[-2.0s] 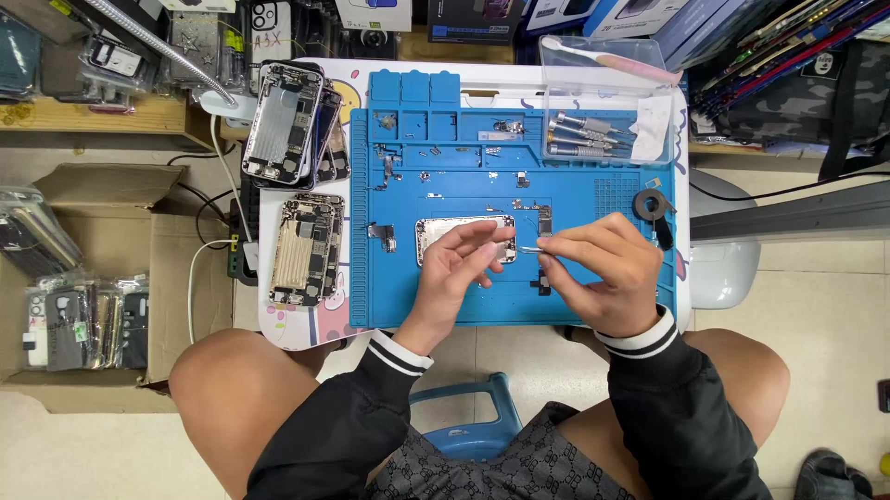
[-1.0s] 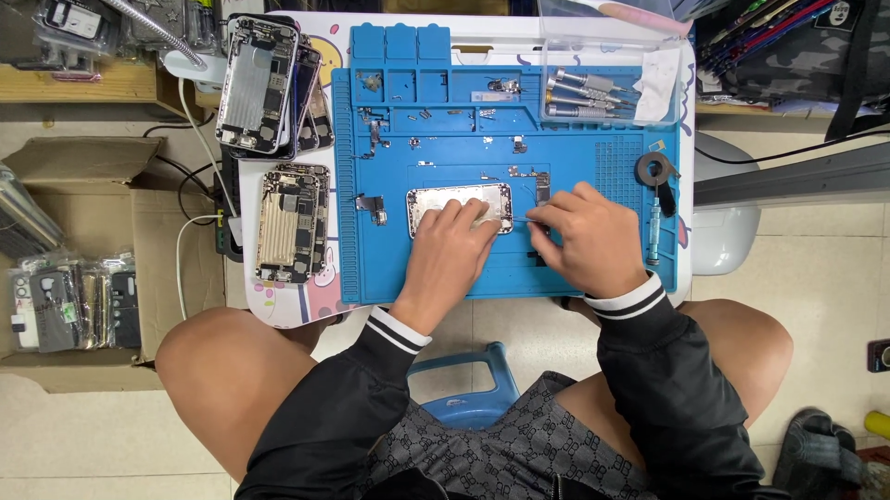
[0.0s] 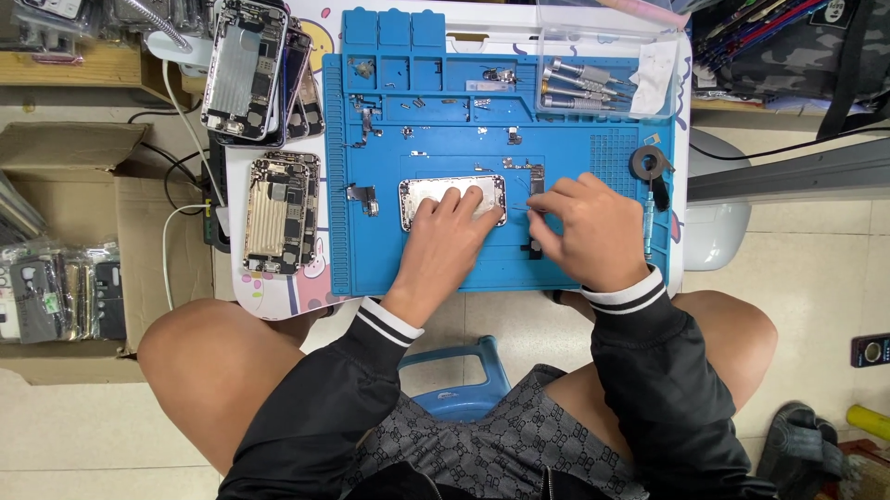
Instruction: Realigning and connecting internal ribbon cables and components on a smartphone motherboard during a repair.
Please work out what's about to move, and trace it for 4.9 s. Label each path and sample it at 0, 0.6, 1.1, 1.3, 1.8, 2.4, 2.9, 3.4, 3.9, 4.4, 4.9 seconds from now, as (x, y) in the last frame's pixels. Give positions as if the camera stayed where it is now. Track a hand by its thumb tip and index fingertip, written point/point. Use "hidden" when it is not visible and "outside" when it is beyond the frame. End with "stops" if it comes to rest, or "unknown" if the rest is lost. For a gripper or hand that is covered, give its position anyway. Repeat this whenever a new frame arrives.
metal tweezers: (531, 208) (526, 209) (523, 209) (522, 210) (522, 210) (601, 198) (600, 215) stops
light blue precision screwdriver: (648, 226) (648, 226) (648, 226) (648, 226) (648, 226) hidden hidden (650, 215) (671, 210) (581, 203) (581, 185)
left hand: (481, 222)/(497, 216) (482, 223)/(495, 216) (481, 222)/(496, 215) (481, 223)/(495, 216) (482, 220)/(498, 215) (483, 223)/(496, 217) (465, 226)/(477, 210) (423, 257)/(420, 256) (417, 254)/(423, 262) (414, 255)/(416, 269) (429, 246)/(419, 256)
right hand: (533, 207)/(532, 207) (527, 209)/(525, 208) (524, 210)/(522, 207) (527, 211)/(523, 208) (528, 210)/(523, 209) (598, 192)/(606, 185) (636, 195)/(639, 194) (644, 217)/(661, 207) (667, 211)/(669, 198) (578, 205)/(576, 186) (568, 179)/(574, 171)

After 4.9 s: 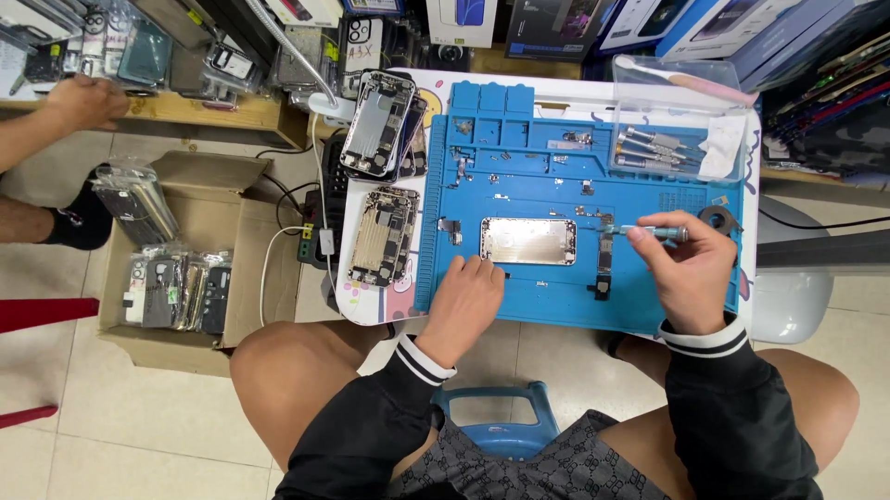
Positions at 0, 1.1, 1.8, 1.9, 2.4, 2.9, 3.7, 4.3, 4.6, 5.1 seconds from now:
light blue precision screwdriver: (645, 231) (537, 286) (582, 260) (585, 258) (657, 231) (656, 246) (620, 274) stops
left hand: (496, 279)/(487, 287) (474, 292)/(475, 291) (539, 283)/(541, 272) (540, 275)/(542, 267) (571, 275)/(563, 272) (566, 264)/(549, 264) (553, 262)/(548, 263) stops
right hand: (632, 228)/(638, 222) (528, 278)/(528, 281) (597, 245)/(581, 257) (599, 243)/(583, 253) (632, 217)/(642, 226) (651, 234)/(619, 236) (572, 262)/(574, 265) stops

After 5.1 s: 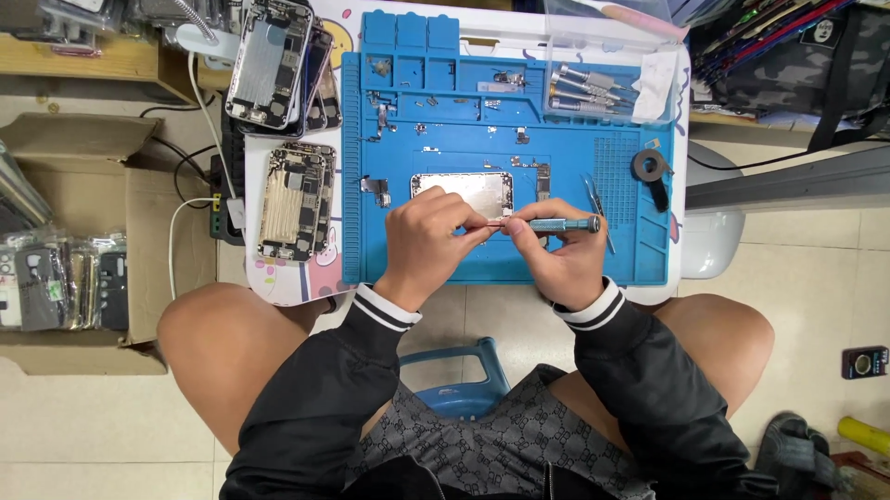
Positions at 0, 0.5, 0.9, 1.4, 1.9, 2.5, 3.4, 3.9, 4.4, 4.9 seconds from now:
light blue precision screwdriver: (553, 225) (550, 223) (571, 201) (558, 196) (550, 191) (546, 189) (543, 190) (542, 194) (533, 196) (534, 200)
left hand: (491, 220)/(482, 225) (490, 221)/(485, 212) (487, 226)/(486, 214) (490, 216)/(497, 214) stops
right hand: (510, 214)/(510, 219) (505, 213)/(507, 218) (536, 190)/(535, 199) (530, 197)/(535, 203) (524, 190)/(530, 196) (518, 192)/(525, 195) (514, 189)/(522, 195) (512, 197)/(520, 199) (510, 201)/(520, 181) (522, 199)/(530, 194)

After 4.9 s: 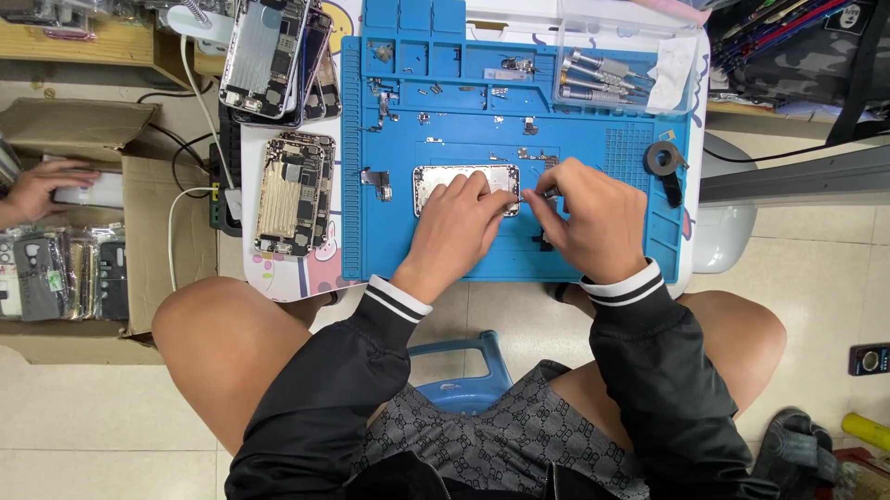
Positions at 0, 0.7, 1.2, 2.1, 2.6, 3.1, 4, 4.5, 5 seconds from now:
light blue precision screwdriver: (544, 194) (538, 191) (541, 194) (531, 188) (529, 191) (526, 192) stops
right hand: (531, 193)/(541, 189) (534, 184)/(533, 171) (532, 190)/(532, 178) (532, 188)/(531, 180) (531, 192)/(529, 184) (529, 189)/(536, 189) (521, 192)/(520, 175) (524, 197)/(528, 187) (533, 195)/(529, 187)

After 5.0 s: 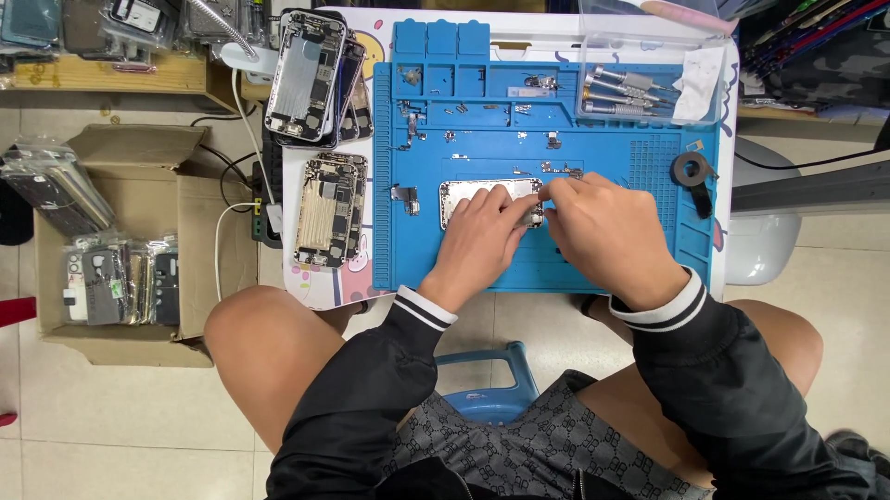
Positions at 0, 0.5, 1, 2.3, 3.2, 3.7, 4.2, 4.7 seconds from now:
right hand: (556, 207)/(552, 200) (559, 206)/(563, 209) (560, 205)/(560, 208) (562, 213)/(564, 216) stops

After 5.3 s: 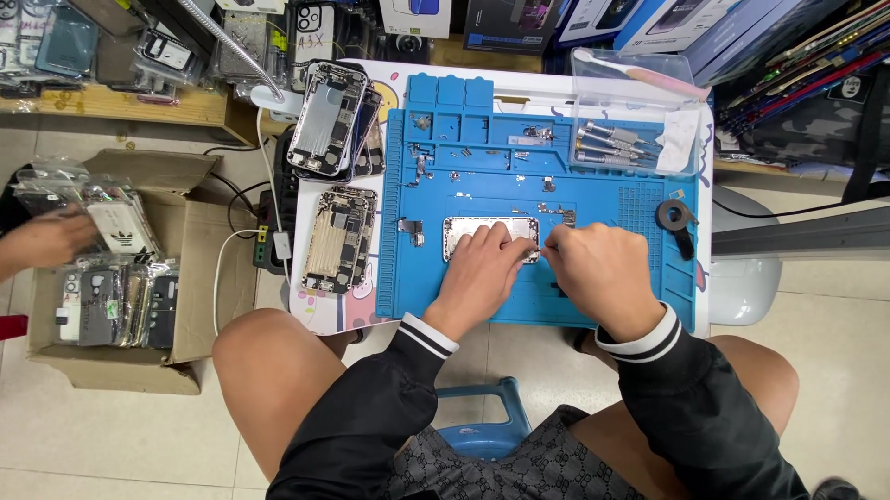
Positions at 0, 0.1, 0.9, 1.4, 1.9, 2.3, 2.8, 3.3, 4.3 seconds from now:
light blue precision screwdriver: (544, 249) (544, 246) (541, 240) (536, 240) (536, 246) (562, 250) (612, 250) (610, 257) (641, 245)
right hand: (563, 254)/(560, 250) (558, 255)/(557, 250) (548, 246)/(548, 239) (548, 244)/(546, 241) (552, 246)/(552, 251) (557, 248)/(561, 239) (600, 243)/(599, 227) (592, 250)/(590, 234) (622, 236)/(627, 230)

